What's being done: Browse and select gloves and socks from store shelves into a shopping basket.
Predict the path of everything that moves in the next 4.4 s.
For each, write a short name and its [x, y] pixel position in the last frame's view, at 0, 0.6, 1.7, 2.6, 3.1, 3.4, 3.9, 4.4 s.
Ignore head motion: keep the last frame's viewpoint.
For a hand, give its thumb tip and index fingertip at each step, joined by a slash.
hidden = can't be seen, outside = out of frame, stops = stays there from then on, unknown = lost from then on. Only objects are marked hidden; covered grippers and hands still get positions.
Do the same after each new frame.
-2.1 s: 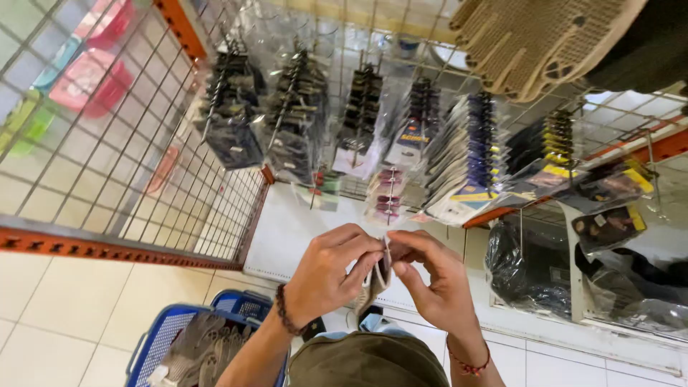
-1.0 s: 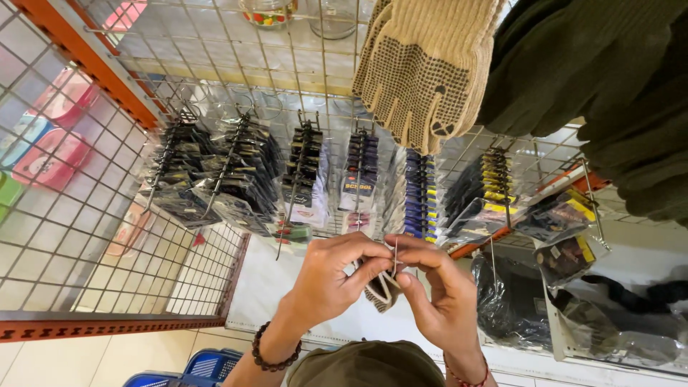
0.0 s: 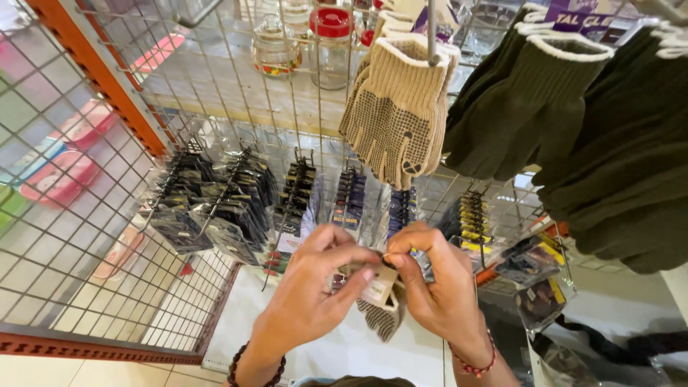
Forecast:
beige dotted work gloves: [382, 301] [397, 221] [403, 126] hidden hidden hidden hidden hidden
left hand: [369, 275]/[370, 260] [407, 128]/[400, 133] [398, 26]/[388, 27] outside outside outside outside outside
right hand: [393, 252]/[398, 248] [467, 60]/[484, 68] outside/[432, 12] outside outside outside outside outside

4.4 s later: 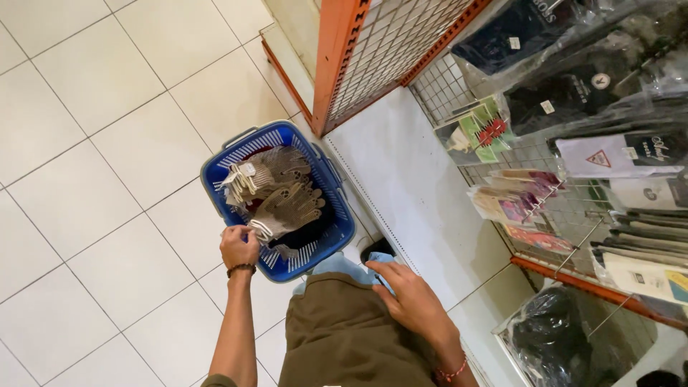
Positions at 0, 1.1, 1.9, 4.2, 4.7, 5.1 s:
beige dotted work gloves: [285, 212] [474, 247] outside outside outside outside
left hand: [251, 231]/[250, 231] [523, 272]/[528, 270] outside outside outside outside
right hand: [374, 287]/[368, 264] [540, 317]/[547, 298] outside unknown

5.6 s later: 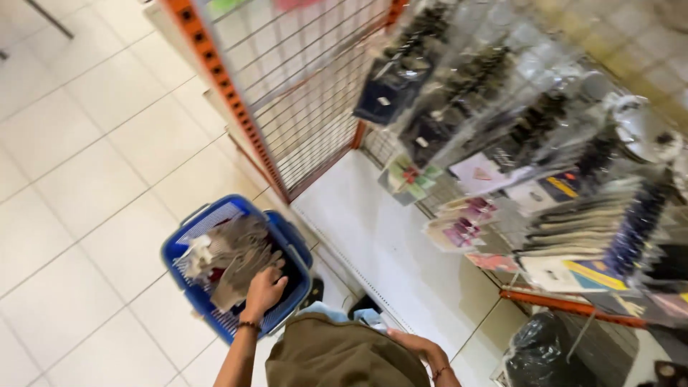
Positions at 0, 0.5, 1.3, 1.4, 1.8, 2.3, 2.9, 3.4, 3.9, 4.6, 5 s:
beige dotted gloves with purple tag: [241, 275] [241, 275] [246, 269] [247, 268] [247, 263] [251, 262] [251, 259] [246, 263] [327, 279] [567, 363] outside
left hand: [285, 277]/[277, 270] [242, 290]/[242, 296] [228, 291]/[229, 298] [232, 290]/[230, 297] [243, 288]/[236, 287] [228, 285]/[227, 283] [226, 268]/[225, 270] [232, 259]/[229, 260] [323, 308]/[321, 301] outside outside
right hand: [388, 329]/[385, 335] [349, 309]/[350, 302] [328, 305]/[330, 295] [324, 304]/[327, 293] [323, 309]/[326, 298] [325, 311]/[327, 300] [329, 311]/[332, 299] [336, 312]/[338, 297] [360, 324]/[356, 294] outside outside

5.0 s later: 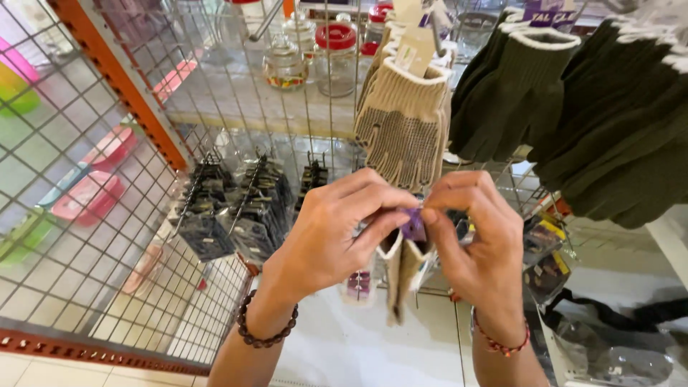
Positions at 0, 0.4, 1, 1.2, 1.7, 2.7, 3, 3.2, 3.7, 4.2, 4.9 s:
beige dotted gloves with purple tag: [404, 263] [406, 229] [401, 153] [402, 149] [405, 138] [398, 121] [402, 113] [428, 133] stops
left hand: [406, 220]/[412, 206] [455, 102]/[459, 83] [416, 36]/[423, 23] [415, 24]/[419, 13] [411, 34]/[408, 7] [410, 73]/[409, 28] [411, 94]/[409, 51] [372, 151]/[367, 117] outside outside outside
right hand: [423, 212]/[433, 208] [462, 100]/[467, 102] [442, 37]/[449, 43] [442, 28]/[445, 30] [441, 60]/[462, 30] [417, 93]/[422, 91] [416, 124]/[420, 109] [416, 155]/[417, 142] [331, 324]/[327, 322] outside outside

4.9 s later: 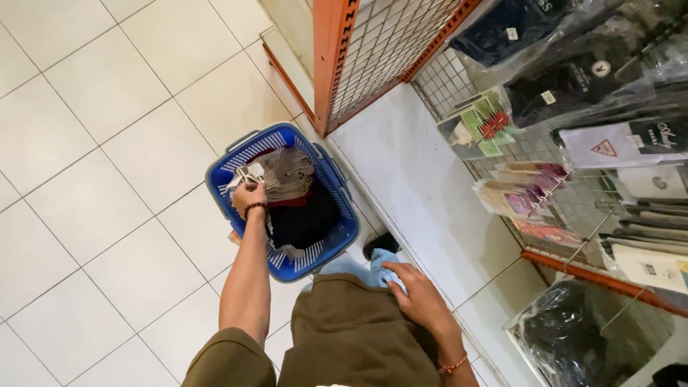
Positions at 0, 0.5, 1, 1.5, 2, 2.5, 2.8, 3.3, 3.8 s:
beige dotted gloves with cream tag: [279, 177] [278, 173] [286, 198] [353, 183] [488, 265] outside outside outside outside
left hand: [262, 180]/[255, 186] [271, 176]/[265, 179] [274, 188]/[279, 182] [338, 197]/[339, 194] [507, 263]/[511, 262] outside outside unknown
right hand: [389, 282]/[384, 265] [382, 279]/[379, 260] [378, 277]/[374, 258] [411, 289]/[408, 269] [522, 275]/[533, 269] outside outside unknown

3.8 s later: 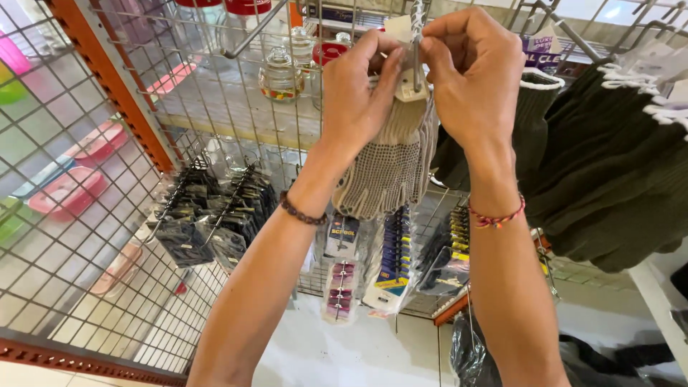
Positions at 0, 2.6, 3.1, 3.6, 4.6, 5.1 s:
beige dotted gloves with cream tag: [387, 156] hidden hidden hidden hidden [417, 172]
left hand: [400, 49]/[394, 51] outside outside outside outside outside

